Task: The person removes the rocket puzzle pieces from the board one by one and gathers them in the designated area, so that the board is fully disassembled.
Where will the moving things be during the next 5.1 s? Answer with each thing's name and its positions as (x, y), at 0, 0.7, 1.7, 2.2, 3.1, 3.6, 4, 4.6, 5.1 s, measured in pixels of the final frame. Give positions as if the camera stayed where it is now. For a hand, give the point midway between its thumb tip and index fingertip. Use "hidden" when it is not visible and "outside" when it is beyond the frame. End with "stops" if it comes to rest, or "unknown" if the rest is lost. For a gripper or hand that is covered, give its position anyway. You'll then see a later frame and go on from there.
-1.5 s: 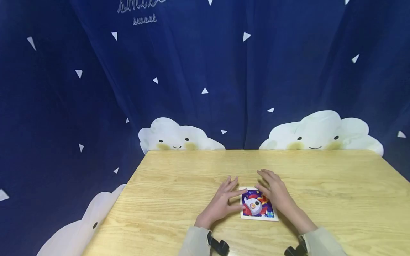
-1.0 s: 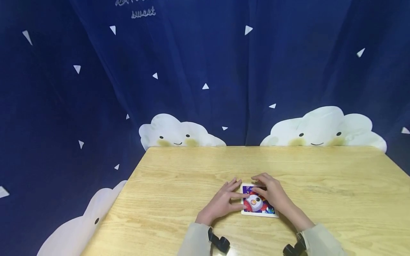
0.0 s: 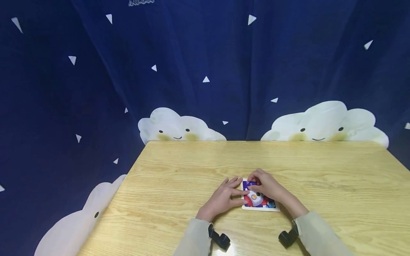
purple corner puzzle piece: (247, 183) (247, 183) (247, 184) (248, 183) (252, 182) (259, 181) (265, 181) (278, 182) (286, 183)
right hand: (250, 184) (249, 183) (250, 182) (251, 180) (255, 179) (261, 178) (267, 178) (281, 178) (289, 179)

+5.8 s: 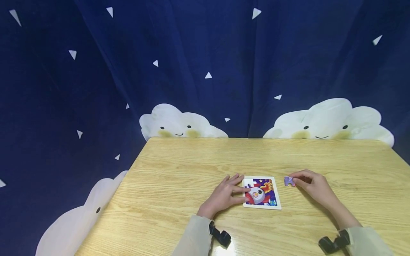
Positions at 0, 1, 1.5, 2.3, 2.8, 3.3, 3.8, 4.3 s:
right hand: (292, 177) (292, 177) (285, 178) (263, 180) (259, 181) stops

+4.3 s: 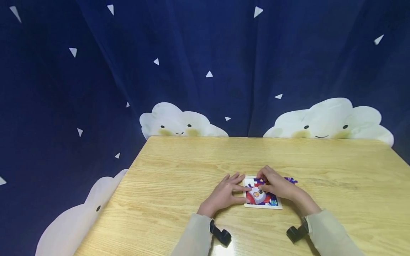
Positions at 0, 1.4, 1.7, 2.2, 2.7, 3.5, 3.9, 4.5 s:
purple and red edge puzzle piece: (259, 181) (260, 180) (262, 180) (271, 181) (283, 182) (299, 182) (306, 181) (307, 181)
right hand: (259, 182) (261, 179) (263, 179) (272, 179) (284, 178) (301, 179) (307, 178) (308, 178)

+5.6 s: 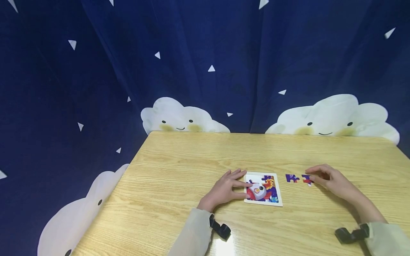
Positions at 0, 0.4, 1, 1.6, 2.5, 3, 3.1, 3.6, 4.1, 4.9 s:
right hand: (308, 173) (304, 173) (282, 176) (270, 179) stops

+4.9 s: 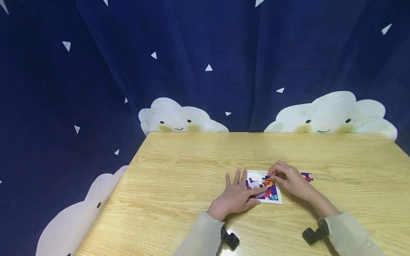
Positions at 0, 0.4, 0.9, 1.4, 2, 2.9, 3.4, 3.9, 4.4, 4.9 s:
purple and orange corner puzzle piece: (268, 179) (269, 176) (272, 175) (281, 175) (297, 176) (315, 177) (322, 177) stops
right hand: (270, 177) (271, 172) (273, 172) (283, 172) (298, 171) (318, 171) (325, 171) (327, 172) (324, 172) (323, 171)

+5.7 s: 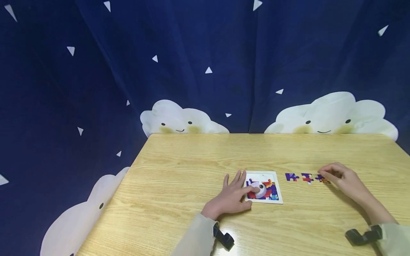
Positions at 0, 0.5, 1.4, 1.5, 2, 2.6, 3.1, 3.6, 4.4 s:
right hand: (320, 171) (306, 172) (266, 178) (263, 178) (252, 182) stops

